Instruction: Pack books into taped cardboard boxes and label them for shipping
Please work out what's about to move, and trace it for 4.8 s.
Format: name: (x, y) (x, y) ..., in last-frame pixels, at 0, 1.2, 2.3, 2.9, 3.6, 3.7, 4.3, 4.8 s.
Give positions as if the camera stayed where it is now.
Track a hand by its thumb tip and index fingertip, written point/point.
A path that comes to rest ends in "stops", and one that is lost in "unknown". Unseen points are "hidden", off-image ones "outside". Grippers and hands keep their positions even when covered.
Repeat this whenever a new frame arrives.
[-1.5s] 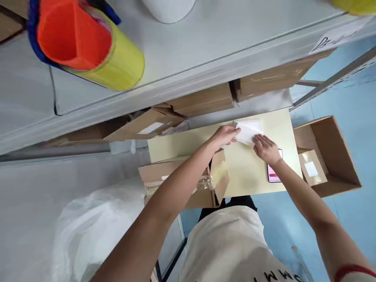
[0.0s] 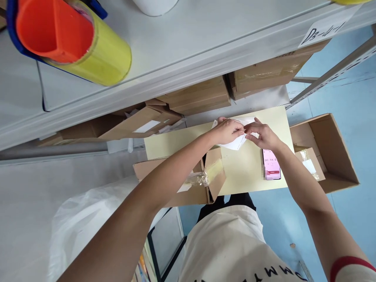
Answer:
white adhesive label: (236, 139) (198, 191) outside outside (57, 276) (45, 269) (81, 213) (78, 253)
label backing paper: hidden hidden hidden hidden outside (85, 281) (18, 202) hidden
left hand: (241, 131)/(240, 136) (184, 186)/(194, 166) outside outside outside outside outside (83, 252)/(93, 251)
right hand: (245, 136)/(246, 139) (211, 189)/(220, 166) outside outside outside/(114, 276) outside/(111, 268) (95, 234)/(119, 225) (70, 275)/(90, 250)

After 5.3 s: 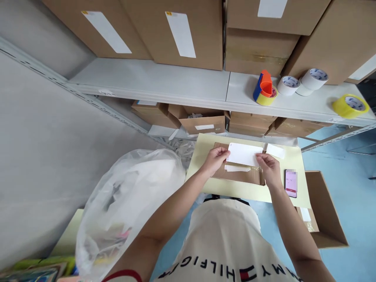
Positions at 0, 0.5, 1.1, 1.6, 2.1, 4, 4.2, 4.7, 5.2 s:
white adhesive label: (244, 154) (239, 162) (239, 163) (240, 165) (238, 165) outside outside outside hidden
small taped cardboard box: (239, 164) (239, 164) (239, 164) (239, 164) (239, 164) outside outside outside hidden
left hand: (233, 152)/(228, 155) (227, 161)/(224, 156) (226, 160)/(220, 157) (232, 180)/(235, 162) (223, 175)/(225, 158) outside outside (310, 207)/(310, 198) (226, 190)/(225, 185)
right hand: (256, 157)/(255, 156) (248, 162)/(247, 164) (250, 164)/(249, 165) (243, 177)/(250, 160) (253, 170)/(262, 161) outside outside (352, 234)/(347, 224) (249, 187)/(245, 184)

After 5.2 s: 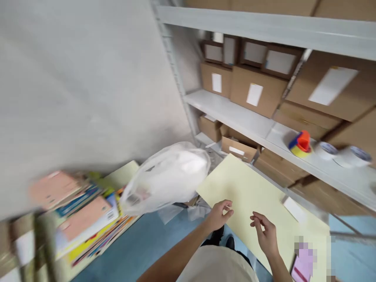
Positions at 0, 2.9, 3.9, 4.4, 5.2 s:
pink children's book: hidden (138, 215) (102, 253) (80, 244) (190, 204)
left hand: (232, 210)/(233, 204) (113, 251)/(111, 224) (114, 243)/(105, 220) (49, 249)/(80, 235) (156, 208)/(164, 213)
right hand: (255, 217)/(251, 214) (136, 225)/(143, 225) (106, 259)/(125, 250) (78, 251)/(101, 235) (198, 220)/(205, 212)

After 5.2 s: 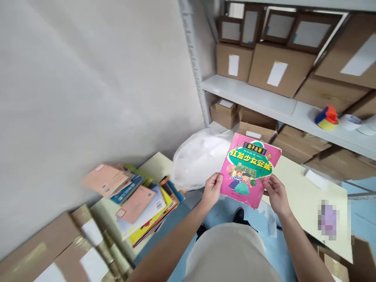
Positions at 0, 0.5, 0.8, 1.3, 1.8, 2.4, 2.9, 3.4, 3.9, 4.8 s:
pink children's book: (249, 170) (291, 165) (293, 166) (290, 162) (292, 153) (301, 152) (300, 152) (300, 159) (305, 157) (297, 155)
left hand: (224, 174)/(225, 180) (272, 174)/(267, 175) (273, 165)/(269, 169) (268, 155)/(265, 158) (276, 150)/(278, 160) (280, 149)/(274, 153) (277, 156)/(275, 157) (275, 156)/(273, 157) (284, 150)/(285, 158) (285, 146)/(281, 150)
right hand: (263, 179)/(260, 176) (311, 171)/(305, 171) (324, 158)/(317, 159) (321, 155)/(322, 152) (314, 145)/(313, 147) (329, 146)/(325, 145) (325, 144)/(325, 143) (328, 147)/(326, 143) (318, 141)/(315, 143) (311, 169)/(303, 164)

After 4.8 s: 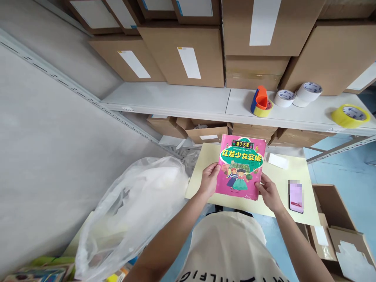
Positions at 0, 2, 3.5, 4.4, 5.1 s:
pink children's book: (240, 167) (212, 168) (208, 162) stops
orange and blue tape dispenser: (261, 103) (261, 103) (261, 103) (261, 104) (266, 168)
left hand: (221, 164)/(224, 164) (203, 183)/(201, 175) (205, 176)/(204, 169) (252, 105)/(257, 105) (260, 171)/(261, 169)
right hand: (256, 181)/(252, 171) (217, 184)/(219, 178) (222, 174)/(224, 169) (271, 111)/(269, 109) (274, 179)/(275, 173)

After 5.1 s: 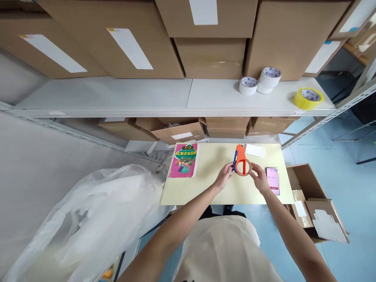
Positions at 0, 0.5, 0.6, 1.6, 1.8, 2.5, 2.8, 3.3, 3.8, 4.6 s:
orange and blue tape dispenser: (241, 161) (245, 173) stops
white foam wrapping sheet: hidden hidden hidden (107, 216) (107, 216) (80, 231) (98, 212) (147, 178) (197, 184) (207, 188)
left hand: (232, 165)/(235, 163) (239, 173)/(241, 174) (240, 173)/(240, 174) (84, 244)/(76, 233) (61, 269)/(78, 254) (35, 244)/(35, 237) (15, 233)/(20, 223) (56, 191)/(69, 183) (164, 172)/(161, 168) (201, 204)/(200, 187)
right hand: (248, 170)/(250, 164) (251, 179)/(252, 175) (251, 180)/(252, 175) (141, 207)/(134, 205) (117, 223)/(108, 227) outside (45, 180)/(63, 170) (180, 159)/(186, 150) (231, 185)/(230, 178) (222, 196)/(224, 182)

